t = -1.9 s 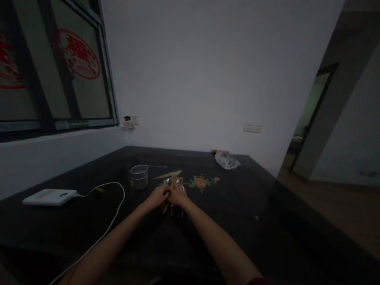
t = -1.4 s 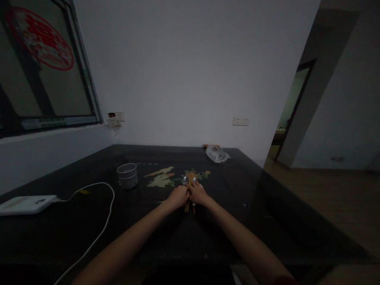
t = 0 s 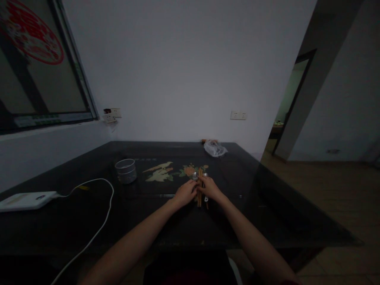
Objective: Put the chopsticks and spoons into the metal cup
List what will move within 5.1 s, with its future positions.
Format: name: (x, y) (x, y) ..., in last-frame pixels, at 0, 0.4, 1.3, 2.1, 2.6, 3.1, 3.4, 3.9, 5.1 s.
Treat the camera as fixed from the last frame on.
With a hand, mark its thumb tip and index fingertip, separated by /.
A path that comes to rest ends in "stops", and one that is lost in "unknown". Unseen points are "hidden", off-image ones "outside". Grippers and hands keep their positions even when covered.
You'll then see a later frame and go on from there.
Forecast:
metal cup: (126, 171) (126, 171) (126, 171) (126, 171) (127, 171) (141, 172) (159, 171) (179, 174) (178, 177)
left hand: (197, 189)/(200, 186) (195, 187)/(199, 180) (197, 179)/(203, 176) (106, 171)/(109, 167) unknown
right hand: (198, 188)/(197, 177) (203, 179)/(202, 171) (206, 171)/(203, 166) (136, 183)/(139, 171) (125, 186)/(131, 169) (138, 187)/(146, 169) (158, 189)/(166, 168) (182, 188)/(182, 172) (183, 190)/(183, 174)

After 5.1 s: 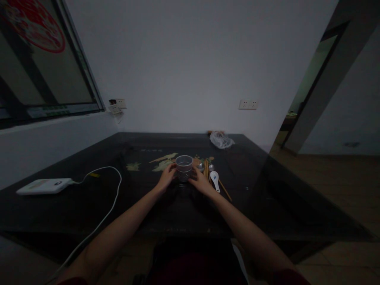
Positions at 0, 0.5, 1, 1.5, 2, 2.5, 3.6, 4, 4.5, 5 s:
left hand: (178, 168)/(179, 166) (177, 168)/(179, 165) (171, 161)/(172, 158) (185, 181)/(187, 181) (191, 187)/(187, 192) (195, 193)/(193, 196) (204, 191)/(209, 181) (204, 194)/(208, 182) (202, 196)/(206, 184) (202, 196)/(205, 184)

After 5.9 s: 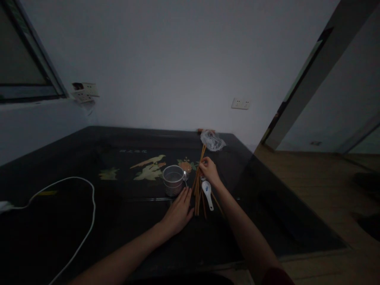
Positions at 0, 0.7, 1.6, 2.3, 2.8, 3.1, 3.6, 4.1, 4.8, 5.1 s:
pair of wooden chopsticks: (199, 167) (204, 169) (189, 179) (190, 180) (192, 180) (192, 182) (194, 183) (195, 188) (208, 163) (191, 146)
left hand: (191, 210)/(193, 191) (192, 207)/(196, 193) (189, 199)/(190, 196) (191, 202)/(193, 197) (191, 203)/(193, 202) (191, 203)/(193, 202) (191, 204)/(194, 203) (172, 188)/(173, 181) (180, 190)/(169, 172) (180, 189)/(171, 175)
right hand: (200, 164)/(200, 163) (200, 169)/(203, 169) (186, 189)/(189, 189) (189, 189)/(188, 184) (190, 189)/(193, 189) (188, 189)/(189, 187) (192, 186)/(192, 184) (195, 183)/(194, 181) (212, 155)/(211, 154) (193, 136)/(192, 136)

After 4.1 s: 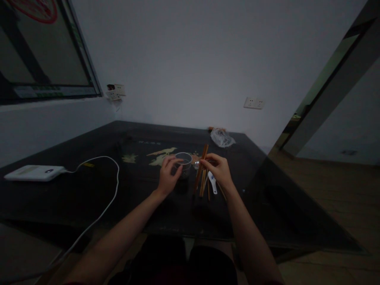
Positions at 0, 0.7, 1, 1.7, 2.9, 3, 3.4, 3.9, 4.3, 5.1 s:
pair of wooden chopsticks: (201, 169) (213, 145) (199, 130) (186, 149) stops
left hand: (182, 167)/(182, 161) (188, 173)/(179, 158) stops
right hand: (200, 161)/(201, 161) (216, 135)/(216, 136) (201, 121)/(201, 122) (184, 142)/(185, 143) stops

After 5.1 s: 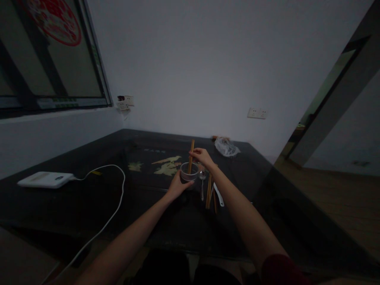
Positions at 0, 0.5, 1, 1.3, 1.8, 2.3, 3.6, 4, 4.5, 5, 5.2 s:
pair of wooden chopsticks: (209, 191) (209, 191) (209, 191) (209, 191) (211, 190) (208, 190) (212, 187) (218, 182) (223, 175) (204, 171) (204, 174)
left hand: (193, 182)/(187, 170) (193, 182)/(187, 170) (192, 181)/(185, 168) (184, 172)/(178, 162) (219, 188)/(219, 183) (213, 185)/(209, 182) (216, 184)/(213, 183) (223, 180)/(219, 181) (228, 176)/(223, 178) (207, 177)/(204, 179) (207, 182)/(205, 183)
right hand: (189, 153)/(190, 153) (212, 161)/(211, 160) (229, 177)/(226, 178) (229, 178)/(226, 180) (228, 180)/(225, 182) (227, 181)/(224, 181) (224, 183)/(222, 184) (225, 181)/(223, 184) (227, 180)/(225, 181) (221, 181)/(218, 182) (206, 191)/(203, 187)

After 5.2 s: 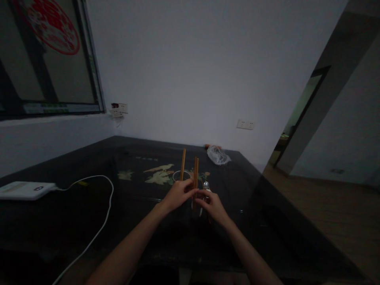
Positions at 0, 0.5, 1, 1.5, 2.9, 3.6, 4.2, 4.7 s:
pair of wooden chopsticks: (195, 182) (196, 186) (197, 188) (196, 190) (179, 157) (180, 165) stops
left hand: (197, 190)/(195, 191) (199, 196)/(197, 195) (199, 188)/(198, 186) (200, 186)/(199, 187) (182, 150)/(180, 151) (183, 161)/(181, 163) stops
right hand: (196, 199)/(194, 195) (192, 206)/(191, 204) (192, 208)/(193, 209) (193, 208)/(195, 212) (176, 195)/(182, 177) stops

